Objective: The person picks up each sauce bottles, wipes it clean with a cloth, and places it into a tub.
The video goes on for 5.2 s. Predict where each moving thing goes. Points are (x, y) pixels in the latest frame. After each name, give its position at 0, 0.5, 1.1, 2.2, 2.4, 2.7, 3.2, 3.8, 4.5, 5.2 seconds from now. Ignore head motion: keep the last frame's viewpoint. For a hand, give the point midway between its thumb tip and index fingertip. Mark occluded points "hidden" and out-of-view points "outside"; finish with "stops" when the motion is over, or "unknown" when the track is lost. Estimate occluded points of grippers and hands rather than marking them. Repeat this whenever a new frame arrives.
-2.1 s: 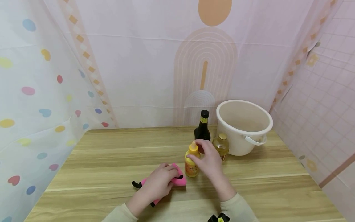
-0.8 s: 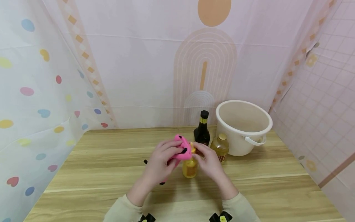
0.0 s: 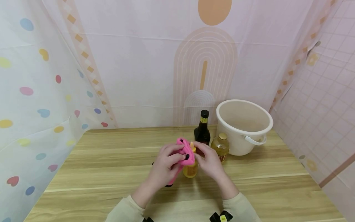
pink cloth with black trim: (182, 159) (181, 162) (180, 165) (179, 169) (179, 169) (178, 171) (175, 177) (173, 179) (172, 179) (171, 169)
left hand: (176, 160) (175, 164) (175, 167) (174, 171) (174, 172) (173, 173) (172, 176) (171, 177) (170, 179) (169, 166)

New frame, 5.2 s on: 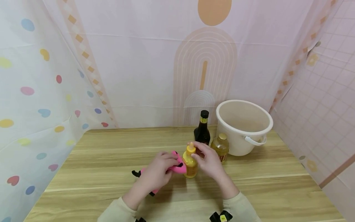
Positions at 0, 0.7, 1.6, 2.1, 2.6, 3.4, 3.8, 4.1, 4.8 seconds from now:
pink cloth with black trim: (170, 169) (178, 162) (178, 165) (177, 168) (175, 170) (173, 178) (172, 179) (172, 179) (169, 180)
left hand: (169, 166) (175, 162) (174, 165) (173, 167) (172, 168) (172, 176) stops

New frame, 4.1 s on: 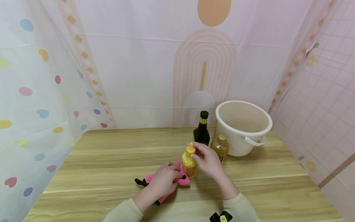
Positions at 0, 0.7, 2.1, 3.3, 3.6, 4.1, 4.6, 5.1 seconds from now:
pink cloth with black trim: (172, 180) (169, 181) (165, 174) (179, 160) (180, 162) (180, 165) (179, 168) (178, 170)
left hand: (171, 179) (170, 178) (162, 169) (175, 158) (176, 161) (175, 163) (175, 166) (174, 169)

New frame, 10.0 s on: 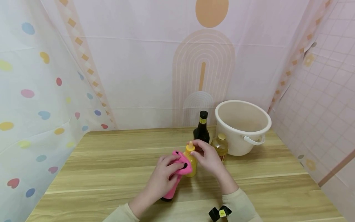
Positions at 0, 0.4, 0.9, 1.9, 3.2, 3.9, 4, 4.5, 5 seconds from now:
yellow squeeze bottle: (191, 162) (190, 161) (190, 161) (190, 162) (189, 162) (189, 163) (189, 162) (191, 163) (199, 154)
pink cloth with black trim: (177, 172) (176, 177) (175, 182) (174, 186) (167, 183) (162, 176) (161, 176) stops
left hand: (174, 170) (174, 174) (174, 177) (174, 180) (167, 178) (159, 170) (158, 170) (158, 169) (156, 165)
right hand: (181, 148) (181, 148) (181, 148) (181, 148) (181, 148) (180, 149) (181, 150) (184, 152) (196, 140)

